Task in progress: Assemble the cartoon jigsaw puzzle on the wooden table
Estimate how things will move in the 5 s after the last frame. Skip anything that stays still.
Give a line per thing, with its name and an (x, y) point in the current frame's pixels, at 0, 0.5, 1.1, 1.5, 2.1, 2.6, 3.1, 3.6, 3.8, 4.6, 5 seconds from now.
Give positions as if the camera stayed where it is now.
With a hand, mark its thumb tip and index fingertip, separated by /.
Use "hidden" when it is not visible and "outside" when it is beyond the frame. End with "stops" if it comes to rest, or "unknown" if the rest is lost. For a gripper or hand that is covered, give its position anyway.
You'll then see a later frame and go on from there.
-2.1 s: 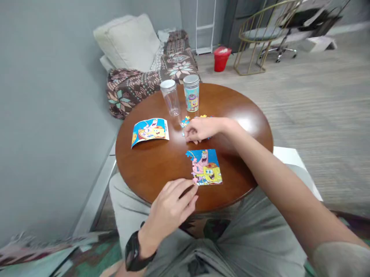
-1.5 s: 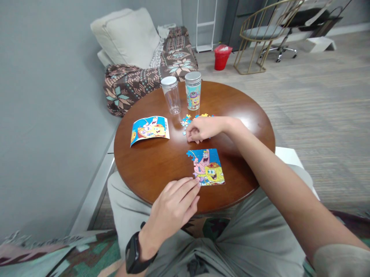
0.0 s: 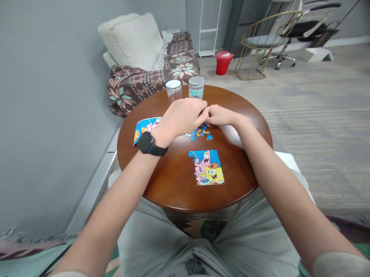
left hand: (204, 112)/(200, 118) (195, 135)/(190, 140) (195, 135)/(190, 140) (198, 137)/(193, 142) (199, 134)/(198, 129) stops
right hand: (203, 121)/(202, 125) (201, 122)/(203, 123) (199, 122)/(203, 124) (199, 122)/(203, 124) (201, 127)/(203, 125) stops

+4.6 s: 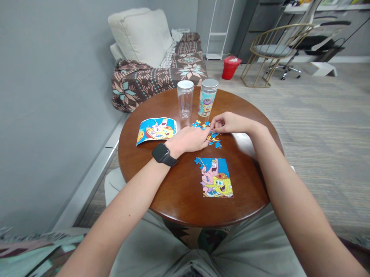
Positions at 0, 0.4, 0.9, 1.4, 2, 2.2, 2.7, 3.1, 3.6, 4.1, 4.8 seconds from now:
left hand: (208, 139)/(206, 134) (207, 139)/(206, 134) (208, 139)/(206, 136) (206, 139)/(205, 134) (210, 186)/(207, 175) (213, 188)/(208, 174) (215, 187)/(210, 175) (221, 177)/(212, 171) (203, 132)/(202, 127) (203, 134)/(200, 136) (204, 136)/(201, 137)

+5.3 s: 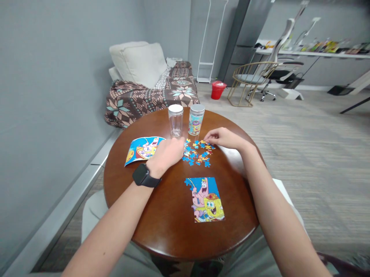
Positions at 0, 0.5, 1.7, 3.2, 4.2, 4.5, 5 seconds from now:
red jigsaw edge piece: hidden hidden (197, 145) (193, 217) stops
left hand: (180, 145)/(180, 146) (182, 146)/(179, 147) (201, 149)/(196, 147) (198, 215)/(193, 217) (200, 138)/(201, 137) (186, 143)/(187, 143) (187, 159)/(188, 149)
right hand: (206, 143)/(204, 143) (207, 145)/(202, 144) (196, 150)/(200, 147) (197, 155)/(193, 154) (196, 154)/(195, 154) (193, 149)/(193, 153) (198, 145)/(196, 141)

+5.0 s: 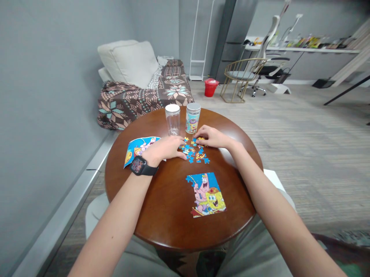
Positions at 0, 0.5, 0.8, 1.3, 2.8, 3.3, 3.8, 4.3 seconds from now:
orange and yellow jigsaw piece: hidden hidden hidden hidden hidden hidden (189, 144) (190, 136)
left hand: (186, 157)/(187, 147) (190, 154)/(187, 147) (190, 155)/(186, 148) (189, 152)/(184, 146) (188, 157)/(183, 152) (187, 152)/(185, 152) (189, 145)/(188, 143) (186, 138)/(186, 138)
right hand: (197, 143)/(194, 139) (195, 149)/(191, 145) (194, 148)/(193, 148) (194, 148)/(192, 147) (192, 147)/(190, 147) (192, 148)/(187, 147) (188, 150)/(188, 146) (190, 145)/(196, 142)

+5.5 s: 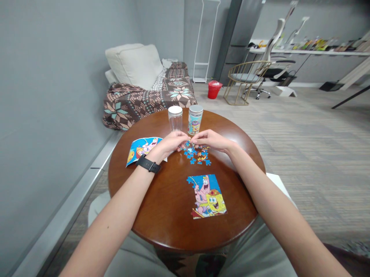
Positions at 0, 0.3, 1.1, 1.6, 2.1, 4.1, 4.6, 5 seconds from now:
right hand: (192, 144)/(191, 144) (195, 147)/(192, 141) (196, 147)/(195, 146) (198, 149)/(193, 145) (198, 150)/(193, 146) (199, 147)/(193, 144) stops

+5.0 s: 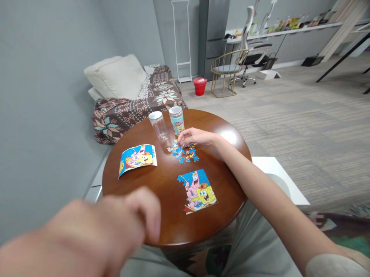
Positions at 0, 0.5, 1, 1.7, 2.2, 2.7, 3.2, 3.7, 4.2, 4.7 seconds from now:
orange and yellow jigsaw piece: hidden hidden hidden (176, 137) (175, 138) (182, 141) (188, 141) stops
right hand: (184, 146)/(179, 143) (181, 142)/(180, 138) (179, 146)/(178, 140) (176, 137)/(178, 139) (176, 137)/(178, 138) (181, 139)/(180, 141) (191, 134)/(188, 136) (187, 142)/(188, 141) stops

